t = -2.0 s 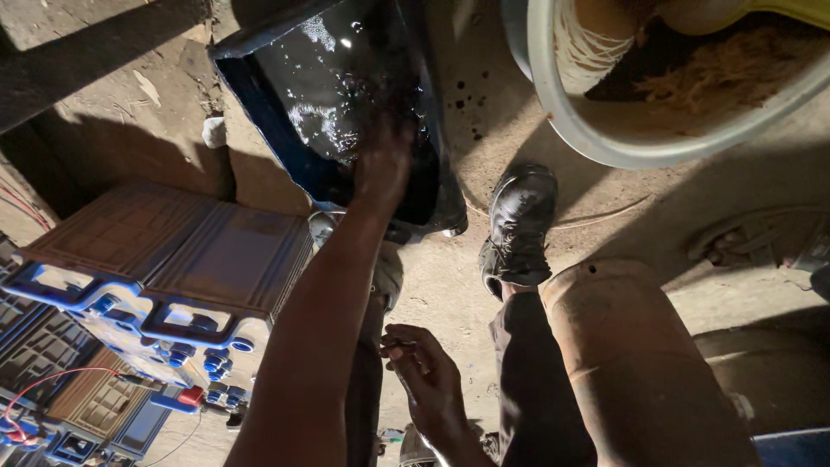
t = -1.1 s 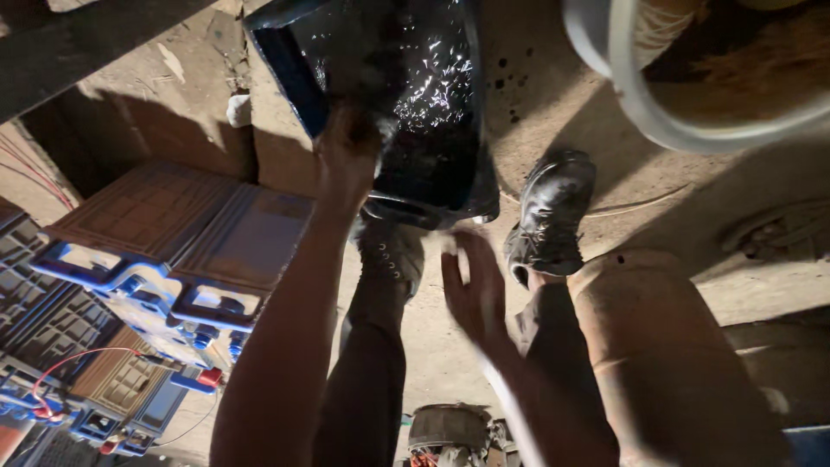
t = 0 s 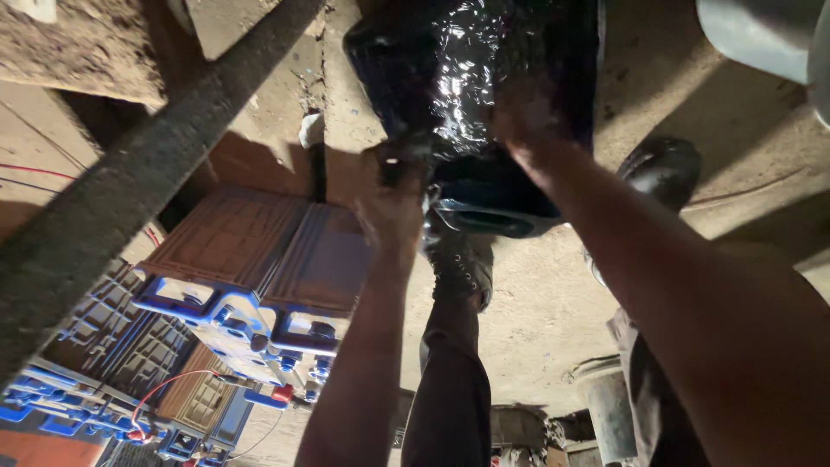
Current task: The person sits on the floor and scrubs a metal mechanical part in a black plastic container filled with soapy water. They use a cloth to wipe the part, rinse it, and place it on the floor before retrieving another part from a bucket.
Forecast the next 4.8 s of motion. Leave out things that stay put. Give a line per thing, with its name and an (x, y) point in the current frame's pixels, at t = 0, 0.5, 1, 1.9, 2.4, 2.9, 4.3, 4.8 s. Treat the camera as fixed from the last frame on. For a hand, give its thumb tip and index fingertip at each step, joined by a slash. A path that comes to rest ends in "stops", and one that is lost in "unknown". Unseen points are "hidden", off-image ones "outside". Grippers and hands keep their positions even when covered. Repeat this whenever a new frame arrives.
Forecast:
black plastic wash container: (477, 104) (473, 116) (471, 124) (463, 102) (454, 48) outside outside outside
left hand: (417, 159)/(400, 148) (402, 175)/(379, 168) (424, 157)/(395, 141) (478, 230)/(477, 214) (458, 167)/(468, 149) (426, 92)/(440, 67) (312, 102)/(337, 30) outside
right hand: (491, 125)/(483, 102) (505, 162)/(490, 132) (509, 174)/(509, 178) (488, 191)/(474, 163) (471, 156)/(464, 127) (444, 52)/(412, 14) (475, 252)/(462, 213) outside

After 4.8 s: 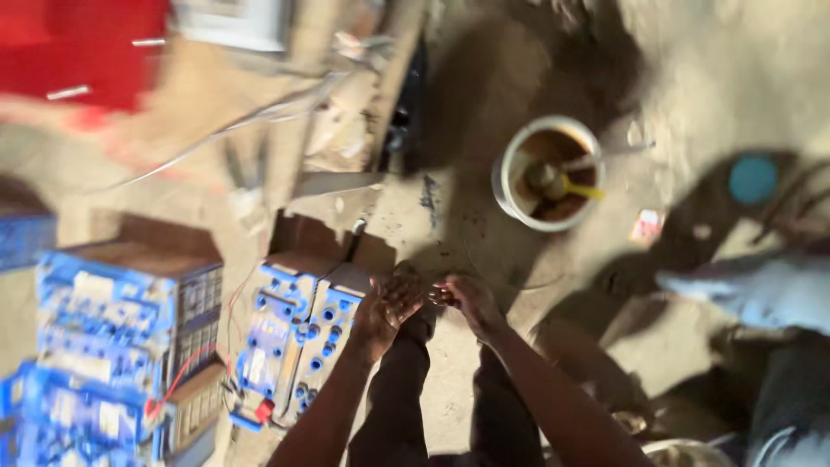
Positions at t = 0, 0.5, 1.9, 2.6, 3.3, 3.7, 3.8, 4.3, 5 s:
left hand: (370, 279)/(403, 277) outside outside outside outside outside outside outside outside
right hand: (451, 281)/(442, 281) (468, 246)/(471, 270) outside outside outside outside outside outside outside

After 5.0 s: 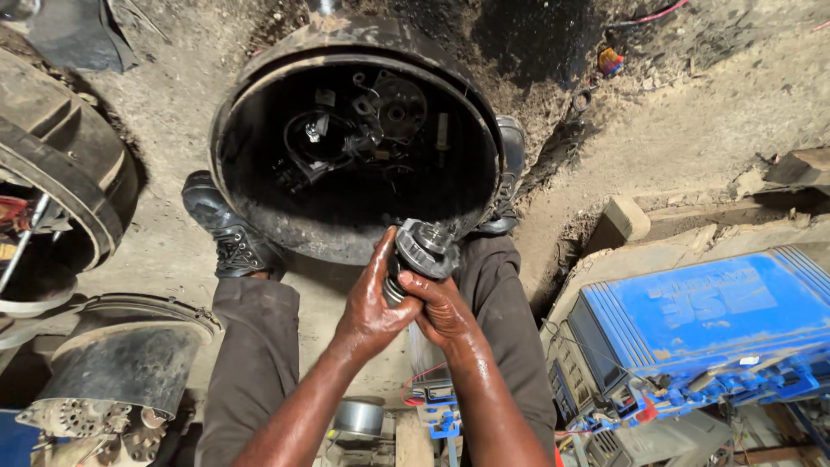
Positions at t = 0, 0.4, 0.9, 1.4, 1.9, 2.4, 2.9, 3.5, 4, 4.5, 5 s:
starter drive gear assembly: (418, 257) (424, 270) (479, 254) (496, 259) (504, 260) (478, 263) (481, 267) (470, 268) (453, 291) (446, 321) (419, 303)
round metal end cover: (398, 106) (398, 106) (398, 106) (417, 140) (425, 265) (400, 269) (392, 268) (392, 269) (382, 279) (384, 321) (375, 319)
silver starter nose housing: outside outside outside outside outside outside outside outside (26, 307) (333, 229) (392, 225)
left hand: (413, 299)/(385, 231) (421, 313)/(378, 238) (401, 198)/(380, 165) (437, 177)/(409, 130) (427, 308)/(428, 230) (395, 304)/(418, 247) (361, 264)/(357, 212) outside (130, 410)/(48, 339) (374, 274)/(365, 246) (395, 250)/(400, 211)
right hand: (405, 281)/(400, 254) (416, 303)/(393, 257) (472, 272)/(457, 240) (496, 271)/(471, 250) (510, 273)/(477, 249) (484, 266)/(455, 250) (494, 269)/(458, 251) (473, 267)/(438, 254) (436, 315)/(426, 267) (453, 355)/(423, 301) (414, 327)/(407, 295)

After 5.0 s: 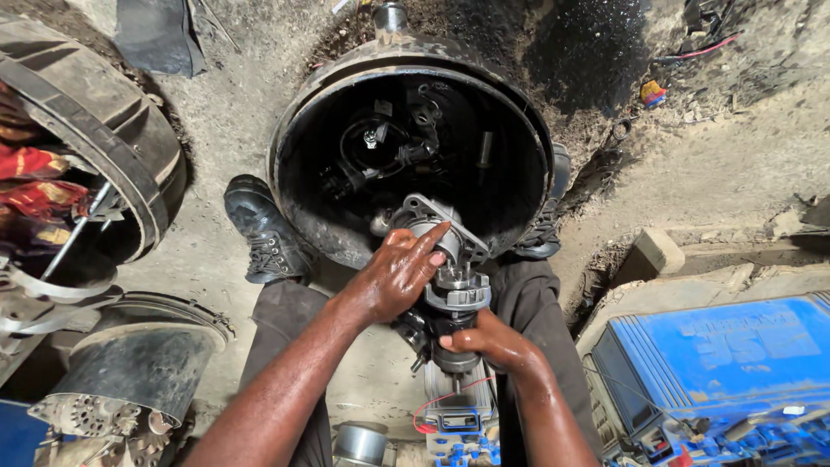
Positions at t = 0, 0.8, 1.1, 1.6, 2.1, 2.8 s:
starter drive gear assembly: (456, 315) (417, 302) (410, 305) (412, 298) (411, 296) (408, 286)
silver starter nose housing: (434, 233) (422, 231) (418, 232) (419, 228) stops
cylindrical metal solenoid: (340, 182) (356, 193) (360, 196) (347, 263) (343, 201) (348, 186)
left hand: (438, 258)/(445, 220) (378, 181)/(361, 161) (376, 209)/(356, 191) (356, 222)/(364, 230) (373, 150)/(344, 171) (369, 134)/(342, 150)
right hand: (447, 340)/(438, 308) (407, 325)/(412, 297) (402, 327)/(408, 304) (401, 324)/(406, 295) (398, 323)/(400, 300) (394, 310)/(401, 282)

